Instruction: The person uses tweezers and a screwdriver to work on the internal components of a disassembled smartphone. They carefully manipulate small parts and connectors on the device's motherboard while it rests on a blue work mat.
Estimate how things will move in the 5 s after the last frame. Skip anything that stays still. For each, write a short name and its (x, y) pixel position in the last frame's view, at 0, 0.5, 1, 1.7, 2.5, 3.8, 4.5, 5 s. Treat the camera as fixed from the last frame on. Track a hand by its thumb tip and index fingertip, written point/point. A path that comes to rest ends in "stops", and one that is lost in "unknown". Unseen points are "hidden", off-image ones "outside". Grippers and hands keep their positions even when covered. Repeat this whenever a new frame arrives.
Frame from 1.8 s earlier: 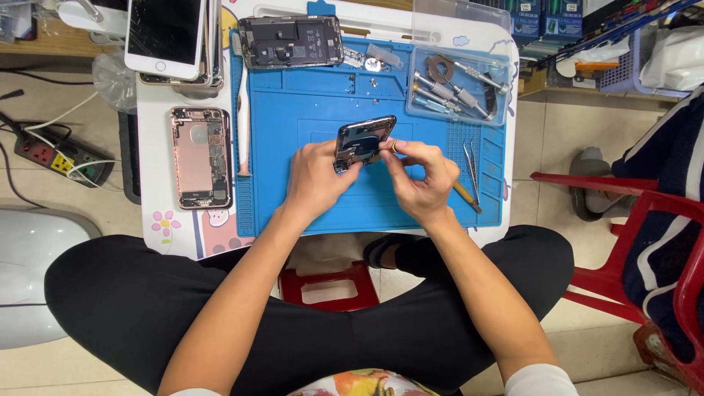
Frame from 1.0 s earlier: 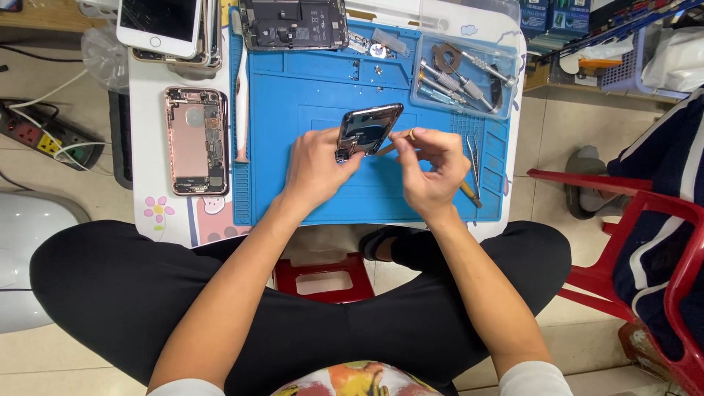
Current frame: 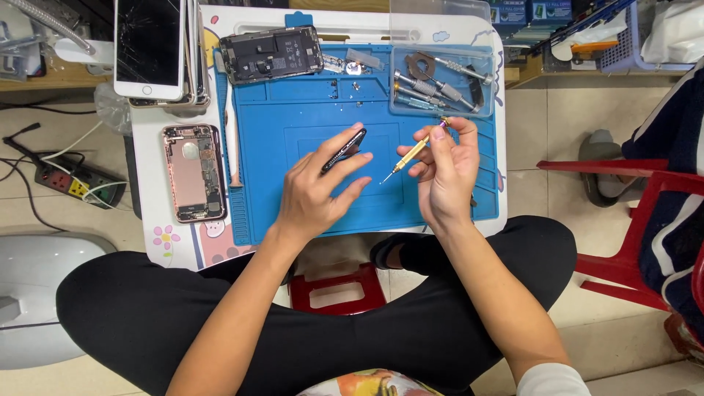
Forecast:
gold precision screwdriver: (414, 152) (407, 152) (404, 152) (408, 149) (406, 149) (429, 161) (413, 175) (411, 171)
left hand: (370, 174)/(373, 159) (372, 174)/(368, 172) (371, 171)/(367, 178) (368, 169)/(365, 177) (372, 171)/(366, 174) (366, 173)/(359, 179) stops
right hand: (441, 131)/(450, 122) (433, 136)/(444, 129) (429, 136)/(440, 130) (436, 133)/(447, 127) (434, 134)/(444, 128) (463, 128)/(428, 155) (404, 170)/(404, 171) (403, 164)/(401, 168)

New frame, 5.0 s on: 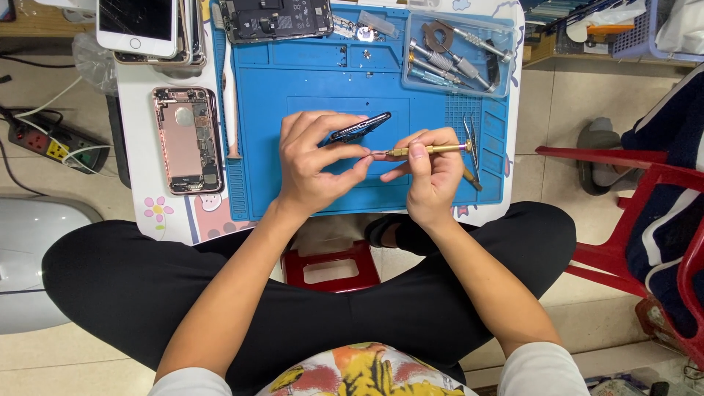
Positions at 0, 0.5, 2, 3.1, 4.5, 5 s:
opened black smartphone chassis: (359, 129) (359, 131) (349, 116) (352, 113) stops
gold precision screwdriver: (425, 150) (424, 149) (410, 127) (383, 118) (378, 119) (366, 119)
left hand: (370, 150)/(364, 157) (371, 150)/(366, 157) (350, 142)/(345, 101) (342, 138)/(340, 124) (341, 137)/(342, 125) (347, 136)/(347, 107)
right hand: (417, 142)/(413, 146) (414, 142)/(410, 146) (408, 119)/(418, 113) (372, 121)/(392, 112) (366, 120)/(385, 111) (368, 119)/(370, 118)

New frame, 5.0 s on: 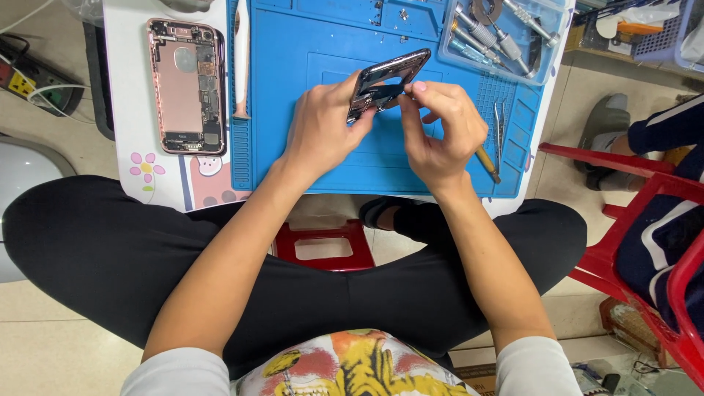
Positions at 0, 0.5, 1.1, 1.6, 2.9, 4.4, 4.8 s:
opened black smartphone chassis: (386, 84) (386, 84) (387, 82) (387, 81) (371, 64) (367, 101) (369, 104)
gold precision screwdriver: (406, 91) (403, 93) (400, 92) (402, 94) (480, 127) (440, 128) (440, 126)
left hand: (372, 109)/(378, 75) (371, 109)/(378, 73) (371, 110)/(375, 92) (373, 110)/(373, 94) (386, 103)/(376, 99) (364, 107)/(350, 104) (364, 104)/(352, 100)
right hand: (406, 93)/(413, 92) (405, 94)/(409, 93) (395, 95)/(402, 84) (397, 91)/(403, 88) (523, 91)/(512, 76) (418, 118)/(414, 116) (417, 117)/(413, 115)

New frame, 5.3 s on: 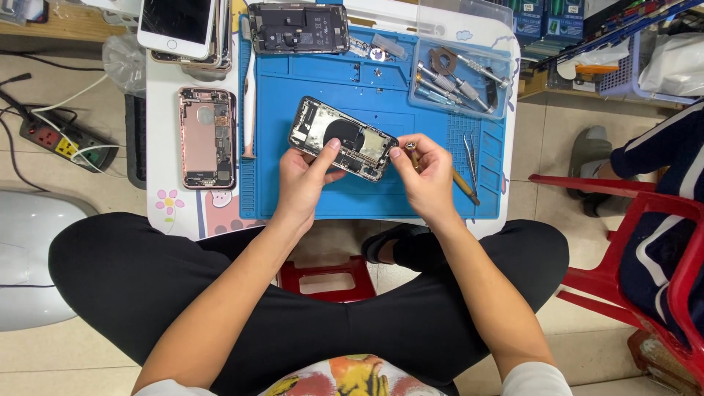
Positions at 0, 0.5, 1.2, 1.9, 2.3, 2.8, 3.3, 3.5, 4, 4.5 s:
opened black smartphone chassis: (343, 139) (356, 179) (359, 156) (363, 174) (373, 170) stops
gold precision screwdriver: (412, 156) (419, 162) (412, 155) (405, 159) (411, 155) (384, 116) (254, 88) (250, 93) (268, 97) (268, 97)
left hand: (340, 138)/(331, 138) (358, 168)/(354, 143) (345, 153)/(353, 147) (343, 164)/(335, 143) (348, 167)/(341, 149) (363, 179)/(361, 156) (379, 189)/(370, 171) (370, 197)/(354, 166) (391, 228)/(369, 149) (318, 118)/(302, 98)
right hand: (395, 150)/(390, 148) (400, 158)/(390, 156) (385, 150)/(381, 147) (388, 165)/(386, 158) (399, 152)/(392, 154) (408, 112)/(398, 118) (270, 103)/(270, 106) (273, 116)/(260, 114) (365, 112)/(364, 110) (389, 119)/(387, 116)

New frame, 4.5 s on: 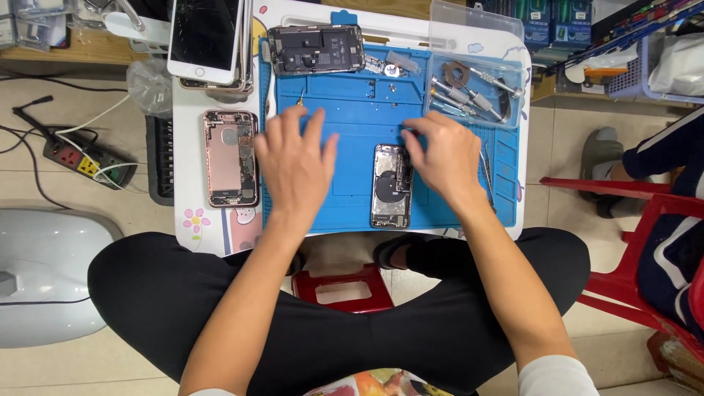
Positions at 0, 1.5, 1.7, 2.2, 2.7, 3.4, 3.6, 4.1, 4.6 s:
metal tweezers: (486, 174) (422, 133) (420, 132) (429, 131) (433, 137) (419, 139) (421, 139) (420, 138) (403, 159)
left hand: (338, 135)/(322, 116) (366, 154)/(361, 141) (371, 152)/(366, 142) (374, 152)/(370, 142) (383, 166)/(378, 150) (383, 164)/(378, 150) (382, 165)/(378, 151) (383, 165)/(377, 149) (380, 150)/(381, 146)
right hand: (407, 133)/(404, 130) (429, 134)/(428, 132) (425, 132)/(424, 131) (430, 134)/(431, 130) (427, 136)/(426, 129) (421, 139)/(417, 134) (425, 137)/(420, 132) (424, 137)/(419, 135) (405, 160)/(401, 155)

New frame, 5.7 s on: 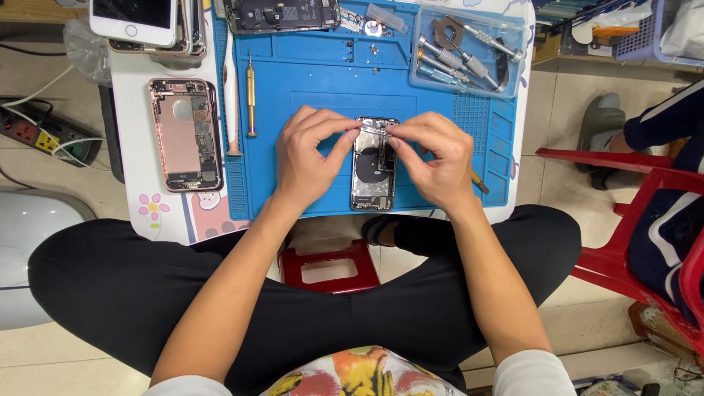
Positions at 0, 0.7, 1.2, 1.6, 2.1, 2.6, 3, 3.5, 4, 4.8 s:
left hand: (356, 129)/(359, 128) (358, 132)/(359, 120) (360, 141)/(358, 131) (360, 141)/(360, 133) (358, 140)/(361, 129) stops

